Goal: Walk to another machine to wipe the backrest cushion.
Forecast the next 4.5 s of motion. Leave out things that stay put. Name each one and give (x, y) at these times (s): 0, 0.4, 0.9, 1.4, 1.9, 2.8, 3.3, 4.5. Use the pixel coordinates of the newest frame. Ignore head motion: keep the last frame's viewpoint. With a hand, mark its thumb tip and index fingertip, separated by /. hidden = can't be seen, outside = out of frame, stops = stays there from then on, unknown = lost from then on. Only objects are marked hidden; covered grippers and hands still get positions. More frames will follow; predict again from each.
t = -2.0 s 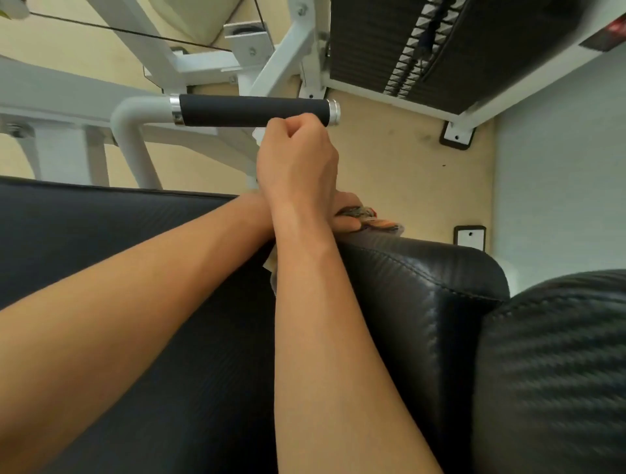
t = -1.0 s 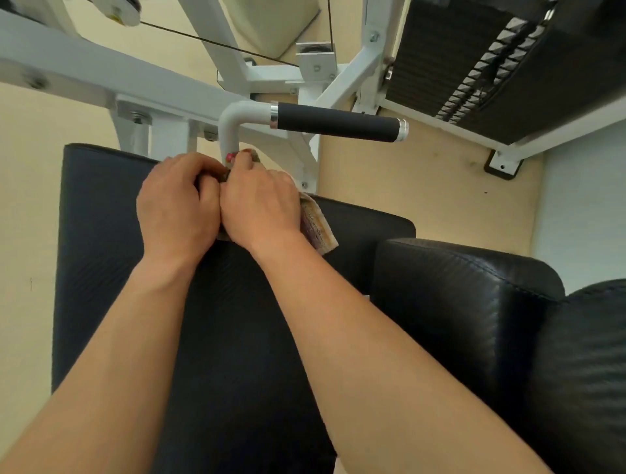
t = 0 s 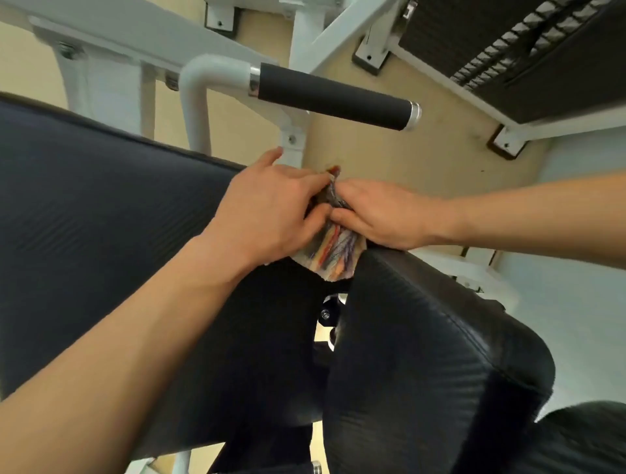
striped multicolored rag: (331, 233) (373, 229) (381, 236) (378, 224) (338, 213) (4, 100) (51, 117) (199, 238)
left hand: (329, 206)/(327, 183) (367, 213)/(378, 200) (406, 210)/(390, 219) (374, 203)/(366, 201) (311, 202)/(317, 185) outside outside (199, 298)/(166, 244)
right hand: (329, 213)/(331, 205) (400, 218)/(378, 232) (389, 230)/(379, 234) (390, 214)/(377, 220) (348, 192)/(338, 214) outside (27, 143)/(59, 131) (226, 279)/(245, 230)

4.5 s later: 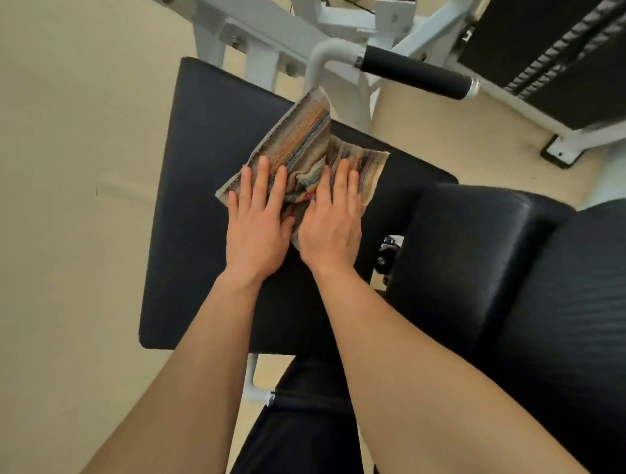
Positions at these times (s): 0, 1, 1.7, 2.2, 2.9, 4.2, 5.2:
striped multicolored rag: (301, 166) (307, 324) (362, 336) (381, 338) (264, 345) (212, 340) (173, 321)
left hand: (292, 216)/(280, 168) (284, 348)/(288, 320) (331, 352)/(349, 324) (363, 350)/(383, 322) (243, 362)/(248, 322) (173, 336)/(182, 329) (171, 324)/(154, 302)
right hand: (315, 200)/(333, 167) (319, 357)/(337, 330) (352, 343)/(361, 332) (396, 346)/(396, 325) (277, 356)/(274, 346) (150, 359)/(190, 311) (177, 327)/(161, 313)

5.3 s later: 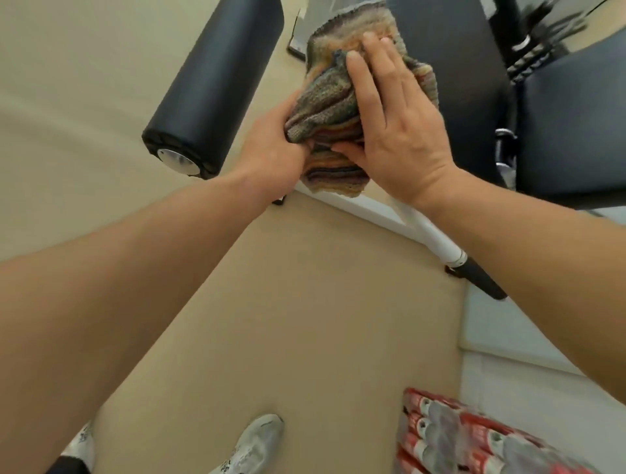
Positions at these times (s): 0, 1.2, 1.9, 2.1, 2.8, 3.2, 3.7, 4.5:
striped multicolored rag: (344, 98) (321, 15) outside outside outside outside outside outside
left hand: (308, 135)/(321, 98) (309, 69)/(310, 53) outside outside outside outside outside outside
right hand: (337, 121)/(365, 51) (324, 40)/outside outside outside outside outside outside outside

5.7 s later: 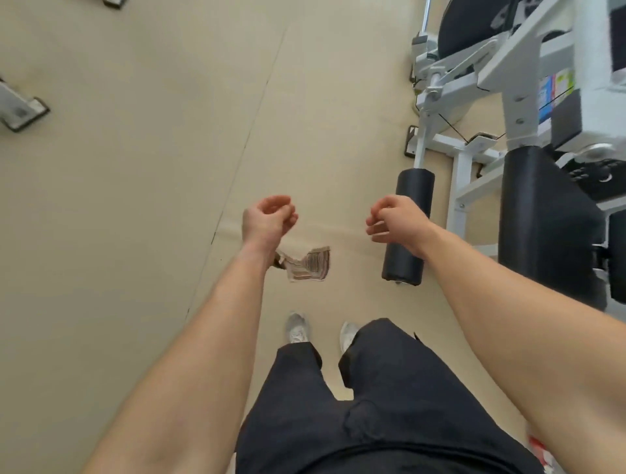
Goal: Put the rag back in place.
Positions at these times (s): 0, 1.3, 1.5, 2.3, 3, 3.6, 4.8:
striped multicolored rag: (305, 264) (269, 273) (252, 267) (253, 31) outside outside outside
left hand: (291, 217)/(292, 208) (262, 269)/(264, 266) (238, 259)/(246, 251) outside outside outside outside
right hand: (374, 217)/(365, 218) (269, 271)/(270, 273) (251, 255)/(251, 260) (279, 59)/(278, 58) outside outside outside

